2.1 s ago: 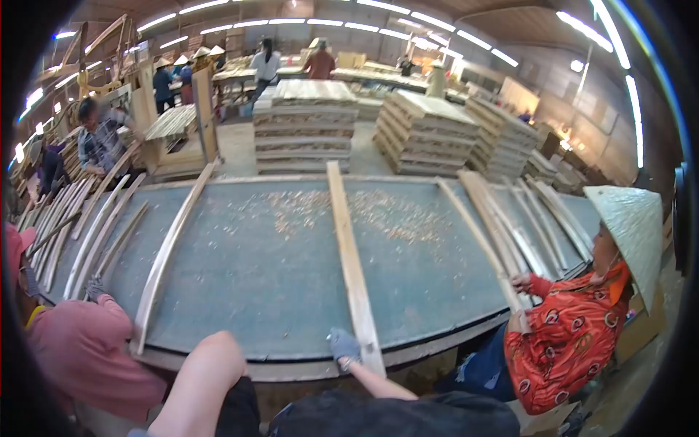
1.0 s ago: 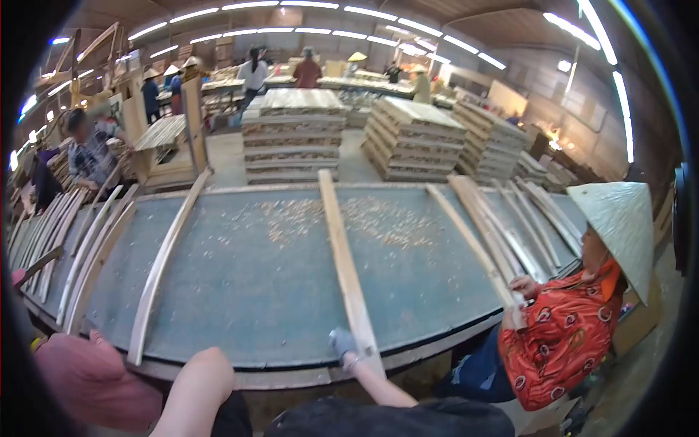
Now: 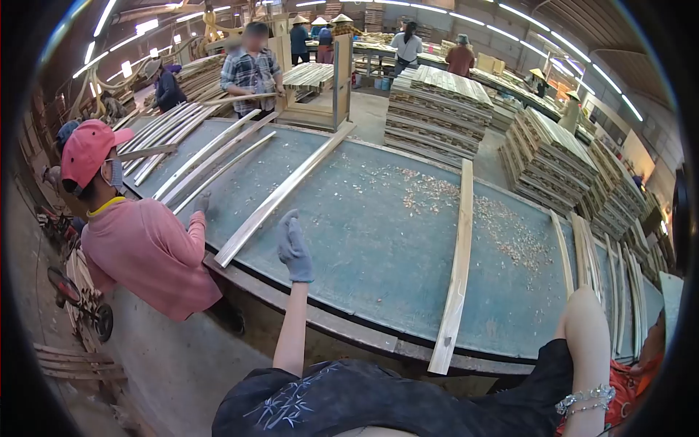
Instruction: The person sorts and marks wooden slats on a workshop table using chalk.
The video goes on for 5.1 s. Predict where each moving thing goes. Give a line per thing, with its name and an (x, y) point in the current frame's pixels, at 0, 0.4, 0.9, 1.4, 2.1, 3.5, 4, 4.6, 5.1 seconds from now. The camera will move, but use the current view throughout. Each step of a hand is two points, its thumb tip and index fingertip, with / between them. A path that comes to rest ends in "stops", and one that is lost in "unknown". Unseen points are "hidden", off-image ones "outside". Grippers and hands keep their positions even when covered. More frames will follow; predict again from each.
left hand: (289, 223)/(294, 214) (305, 228)/(306, 223) (309, 266)/(298, 260) (308, 278)/(296, 268) (308, 277)/(297, 269) (308, 277)/(297, 268) (308, 277)/(297, 268) (184, 216)/(207, 199) (83, 256)/(117, 240)

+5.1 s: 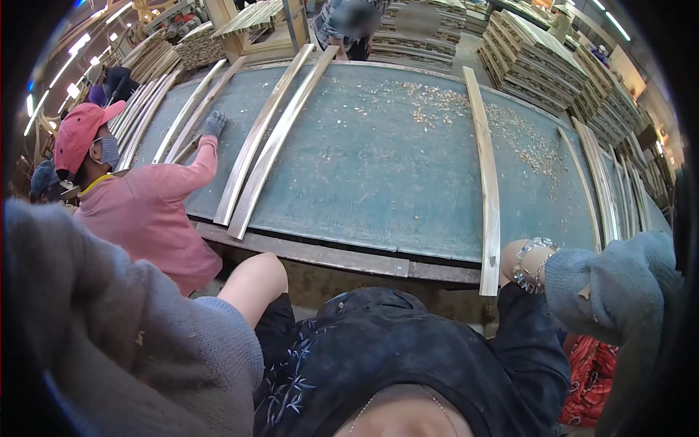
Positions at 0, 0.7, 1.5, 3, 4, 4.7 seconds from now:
small white chalk piece: hidden (521, 161) (450, 240) stops
left hand: outside/(140, 392) (117, 174)/(161, 149) (271, 209)/(254, 204) unknown
right hand: (664, 280)/(654, 297) (529, 150)/(517, 164) (459, 233)/(450, 242) stops

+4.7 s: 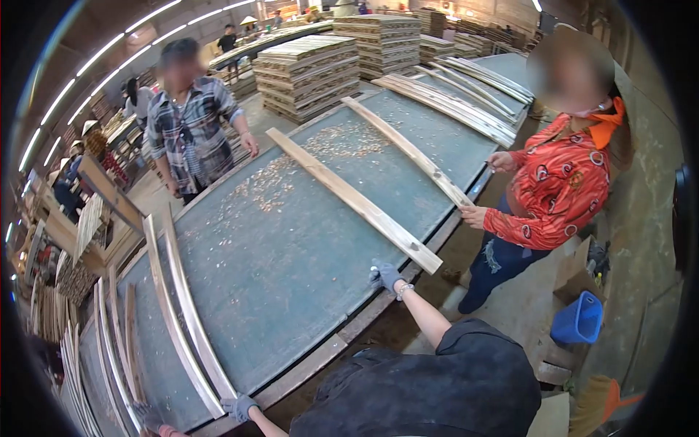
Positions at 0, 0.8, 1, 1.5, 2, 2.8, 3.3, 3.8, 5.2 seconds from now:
long wooden slat with brown grain: (189, 308) (187, 301) (188, 307) (193, 319) (196, 328) (201, 341) (195, 342) (210, 334) (270, 271)
long pale wooden slat: (169, 317) (169, 317) (169, 317) (169, 317) (169, 317) (169, 317) (169, 317) (169, 317) (186, 341)
small white chalk piece: (374, 269) (377, 265) (377, 266) (379, 263) (365, 266) (221, 353) (215, 336) (213, 346) (304, 313)
left hand: (236, 395)/(219, 401) (239, 393)/(221, 400) (240, 390)/(221, 397) (242, 387)/(229, 396) (226, 395)/(247, 381) (250, 398)/(254, 405) (252, 403)/(256, 411) (257, 399)/(260, 391) (216, 400)/(228, 384)
right hand: (373, 259)/(374, 271) (378, 254)/(380, 264) (378, 254)/(379, 265) (377, 252)/(379, 263) (364, 256)/(365, 266) (220, 350)/(222, 349) (213, 333)/(218, 338) (211, 340)/(212, 348) (300, 307)/(308, 314)

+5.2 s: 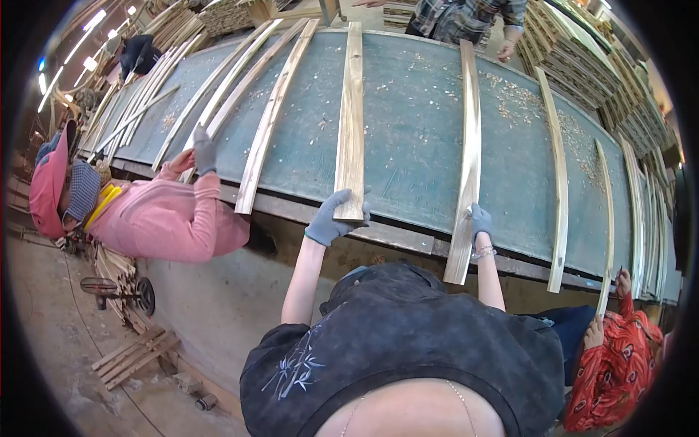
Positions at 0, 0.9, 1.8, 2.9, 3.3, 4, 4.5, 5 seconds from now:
long wooden slat with brown grain: (472, 153) (474, 150) (474, 150) (466, 130) (420, 128) (387, 123) (386, 118) (387, 111)
long pale wooden slat: (351, 120) (340, 127) (387, 120) (368, 126) (372, 125) (364, 117) (363, 112) (365, 103)
small white chalk piece: (470, 209) (348, 164) (387, 150) hidden hidden hidden hidden hidden
left hand: (348, 193)/(370, 191) (359, 214)/(349, 223) (397, 220)/(406, 240) (356, 234)/(361, 242) (356, 234)/(351, 237) (354, 236)/(343, 237) (362, 197)/(343, 177) (360, 191)/(346, 174)
right hand: (474, 202)/(469, 213) (347, 158)/(351, 162) (394, 143)/(381, 154) (466, 181)/(460, 187) (422, 185)/(419, 195) (378, 180)/(380, 187) stops

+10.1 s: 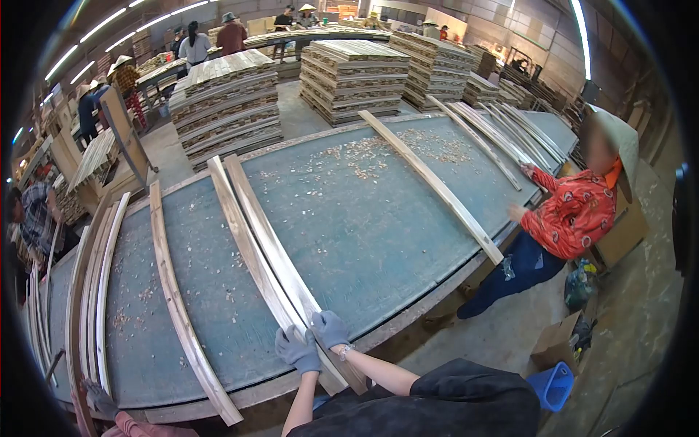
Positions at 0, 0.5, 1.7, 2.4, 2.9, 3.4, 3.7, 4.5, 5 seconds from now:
long pale wooden slat: (258, 265) (257, 265) (257, 264) (259, 265) (258, 261) (257, 261) (256, 262) (251, 264) (263, 283)

